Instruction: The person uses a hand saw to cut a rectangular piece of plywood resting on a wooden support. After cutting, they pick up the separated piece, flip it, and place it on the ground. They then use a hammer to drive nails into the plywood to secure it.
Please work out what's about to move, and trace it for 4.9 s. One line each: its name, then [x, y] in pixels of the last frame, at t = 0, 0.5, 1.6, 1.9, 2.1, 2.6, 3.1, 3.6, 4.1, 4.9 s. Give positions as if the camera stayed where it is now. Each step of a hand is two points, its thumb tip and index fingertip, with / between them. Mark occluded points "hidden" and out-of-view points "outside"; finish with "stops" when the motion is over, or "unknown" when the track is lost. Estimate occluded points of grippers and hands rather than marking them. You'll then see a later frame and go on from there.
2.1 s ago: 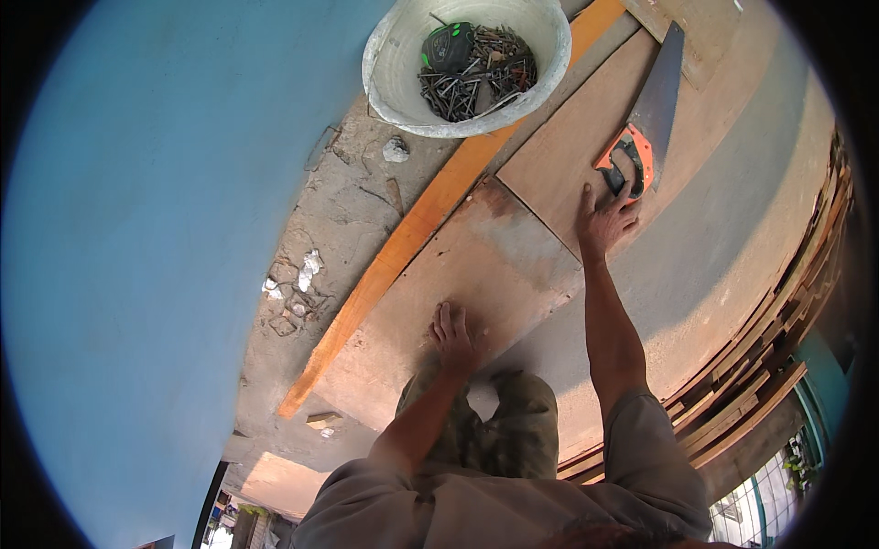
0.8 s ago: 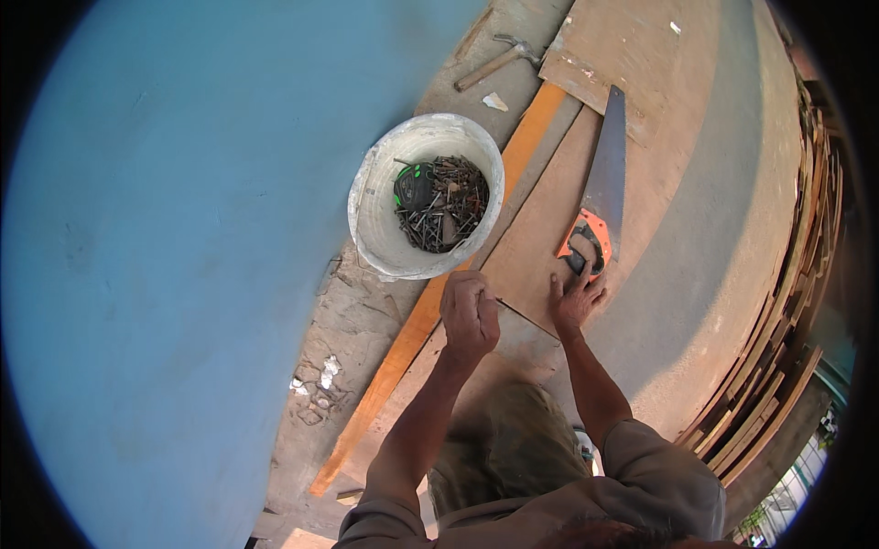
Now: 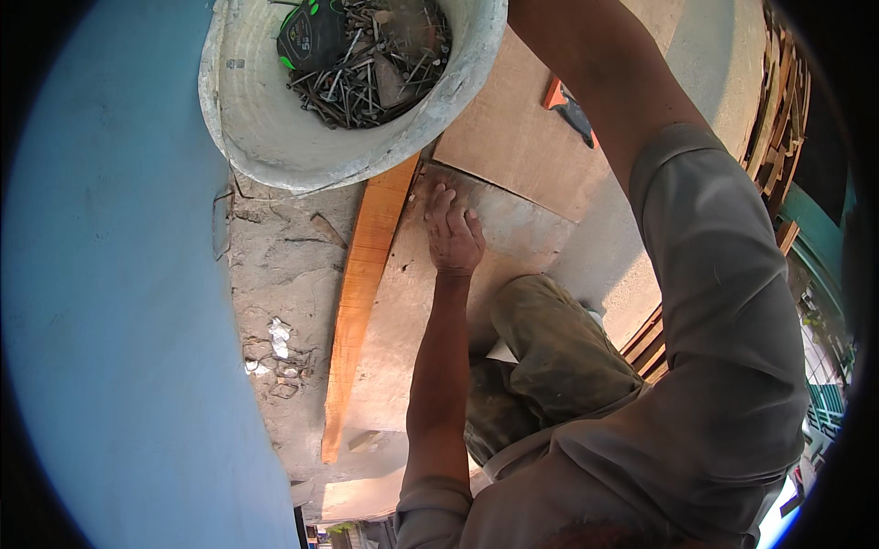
claw hammer: hidden hidden [630, 324] [589, 321] [568, 303] [566, 297] [553, 313] [513, 338] [513, 342] [536, 302]
small metal nail: hidden hidden [471, 324] hidden hidden hidden hidden [452, 303] [456, 305] hidden
left hand: [468, 209]/[462, 206] [468, 201]/[461, 202] [465, 326]/[466, 326] [471, 316]/[470, 314] [475, 311]/[466, 304] [470, 314]/[464, 310] [466, 308]/[460, 310] [466, 305]/[457, 302] [469, 309]/[464, 307] [395, 393]/[373, 404]
right hand: outside outside [629, 306]/[625, 293] [615, 306]/[613, 295] [614, 294]/[613, 285] [611, 293]/[612, 284] [592, 300]/[595, 287] [526, 327]/[529, 313] [525, 330]/[529, 318] [555, 295]/[558, 277]

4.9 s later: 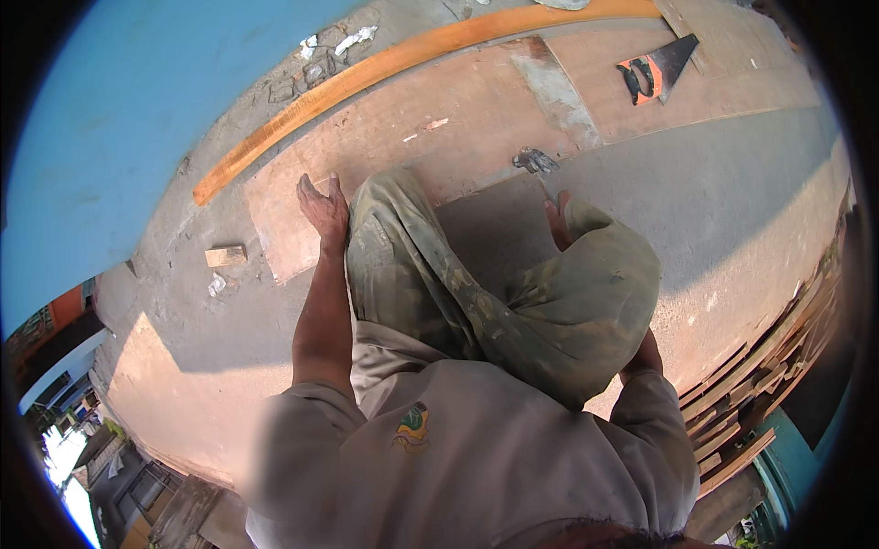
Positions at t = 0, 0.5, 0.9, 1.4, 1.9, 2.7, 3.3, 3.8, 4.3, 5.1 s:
claw hammer: [540, 173] [539, 196] [544, 177] [506, 194] [572, 166] [498, 200] [503, 190] [582, 97] [572, 122] [548, 130]
left hand: [337, 173]/[308, 169] [376, 189]/[330, 179] [375, 184]/[331, 176] [373, 180]/[332, 172] [374, 185]/[333, 177] [383, 186]/[345, 176] unknown
right hand: [551, 211]/[561, 207] [529, 216]/[540, 210] [526, 213]/[540, 207] [510, 218]/[526, 215] [526, 209]/[541, 202] [513, 225]/[530, 224] [513, 223]/[531, 217] [563, 121]/[581, 137] [549, 143]/[572, 153] [535, 146]/[556, 154]

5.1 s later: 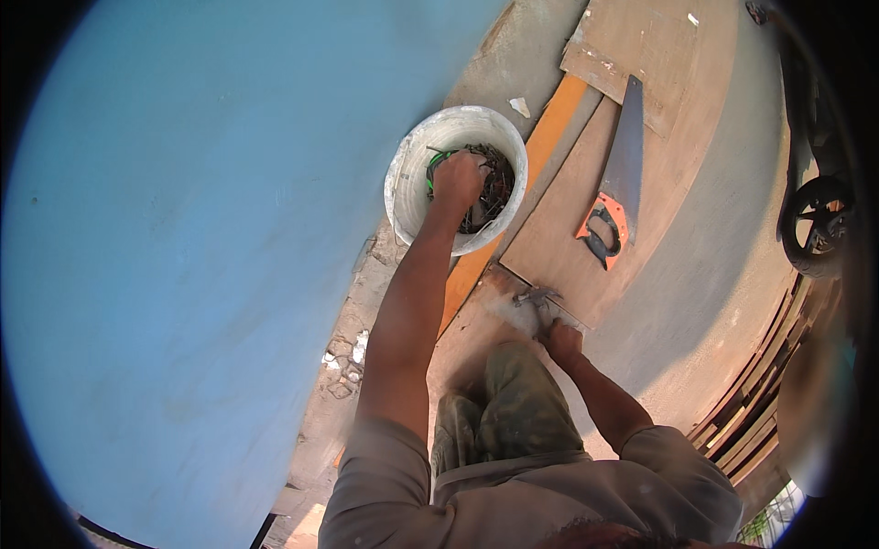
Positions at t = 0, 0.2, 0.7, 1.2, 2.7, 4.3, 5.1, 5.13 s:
claw hammer: [540, 309] [540, 309] [541, 309] [545, 306] [602, 366] [438, 483] [428, 499] [427, 500]
left hand: [490, 170]/[484, 166] [480, 167]/[480, 167] [474, 159]/[474, 157] [472, 364]/[474, 363] [475, 480]/[474, 469] [487, 458]/[485, 455] [446, 471]/[450, 468] [443, 471]/[447, 468]
right hand: [536, 339]/[555, 329] [535, 341]/[554, 330] [536, 341]/[555, 331] [536, 337]/[557, 328] [596, 379]/[604, 378] [447, 480]/[446, 482] [455, 503]/[444, 492] [456, 505]/[448, 495]

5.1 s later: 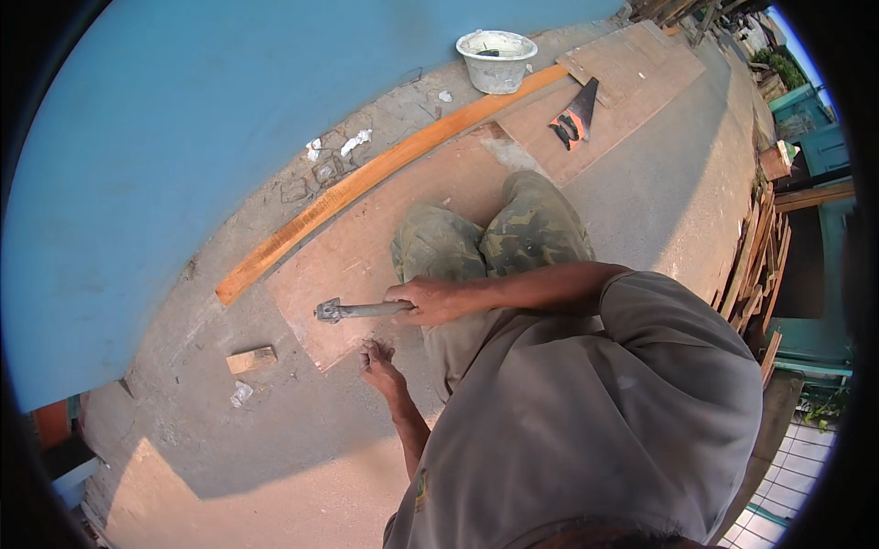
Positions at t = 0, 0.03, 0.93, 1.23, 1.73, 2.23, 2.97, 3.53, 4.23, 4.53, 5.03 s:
claw hammer: [357, 310] [361, 298] [608, 222] [594, 214] [574, 190] [571, 194] [613, 190] [570, 191] [571, 194] [574, 188] [561, 185]
small metal nail: hidden hidden hidden hidden hidden hidden hidden hidden hidden [477, 170] [330, 377]
left hand: [369, 342]/[376, 341] [368, 332]/[374, 332] [546, 189]/[543, 190] [541, 195]/[535, 194] [543, 195]/[539, 193] [513, 204]/[507, 202] [513, 206]/[506, 201] [514, 210]/[507, 204] [521, 198]/[513, 194] [492, 171]/[486, 172] [332, 367]/[331, 366]
right hand: [400, 323]/[388, 304] [407, 316]/[397, 297] [599, 242]/[600, 251] [591, 232]/[595, 241] [577, 210]/[584, 214] [580, 213]/[586, 214] [587, 198]/[593, 201] [577, 218]/[584, 222] [573, 217]/[582, 222] [573, 214]/[581, 220] [565, 200]/[572, 209]

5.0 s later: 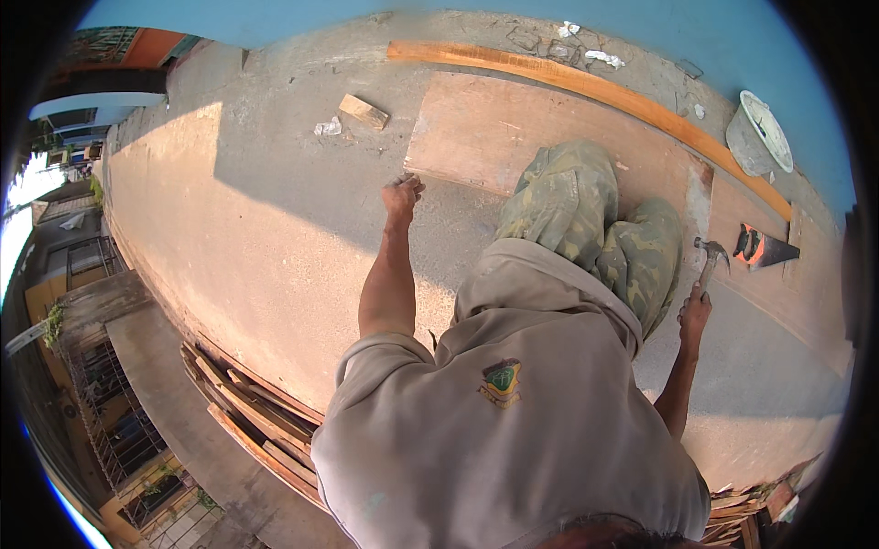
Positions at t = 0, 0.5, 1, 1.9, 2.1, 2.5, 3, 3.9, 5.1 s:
claw hammer: [707, 268] [550, 100] [442, 149] [461, 153] [449, 144] [450, 141] [429, 112] [467, 136] [651, 154]
small metal nail: [408, 178] [425, 162] [432, 168] hidden hidden hidden hidden hidden hidden
left hand: [418, 173]/[418, 173] [434, 160]/[432, 158] [434, 167]/[434, 165] [416, 167]/[413, 169] [420, 158]/[419, 172] [423, 157]/[418, 173] [424, 159]/[417, 171] [425, 158]/[417, 167] [414, 148]/[415, 146]
right hand: [697, 281]/[692, 292] [559, 147]/[565, 154] [451, 177]/[467, 170] [471, 178]/[481, 170] [455, 170]/[468, 165] [452, 164]/[467, 160] [423, 152]/[438, 147] [445, 162]/[460, 159] [632, 195]/[637, 208]

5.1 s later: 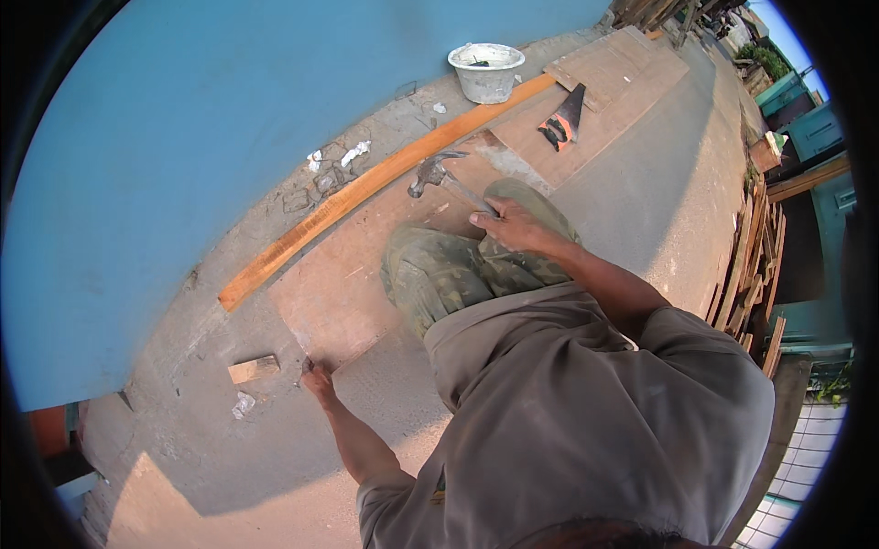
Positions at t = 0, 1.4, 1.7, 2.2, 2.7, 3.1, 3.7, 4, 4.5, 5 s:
claw hammer: [455, 184] hidden hidden hidden hidden hidden hidden [616, 300] stops
long plywood panel with edge batten: [481, 167] [481, 167] [481, 167] [481, 167] [481, 167] [505, 191] [508, 161] [512, 170] [512, 161] [488, 167]
left hand: [315, 357]/[313, 355] [438, 339]/[424, 298] [449, 314]/[444, 282] [424, 313]/[408, 286] [428, 306]/[411, 279] [409, 322]/[387, 298] [340, 342]/[329, 343] [343, 351]/[347, 357] [371, 349]/[330, 348] [401, 321]/[372, 274]
right hand: [475, 221]/[485, 223] [577, 346]/[572, 354] [582, 332]/[578, 340] [600, 311]/[597, 319] [669, 212]/[660, 217] [607, 202]/[611, 201] [575, 155]/[576, 170] [576, 161]/[580, 170] [570, 142]/[597, 147] [542, 162]/[570, 165]

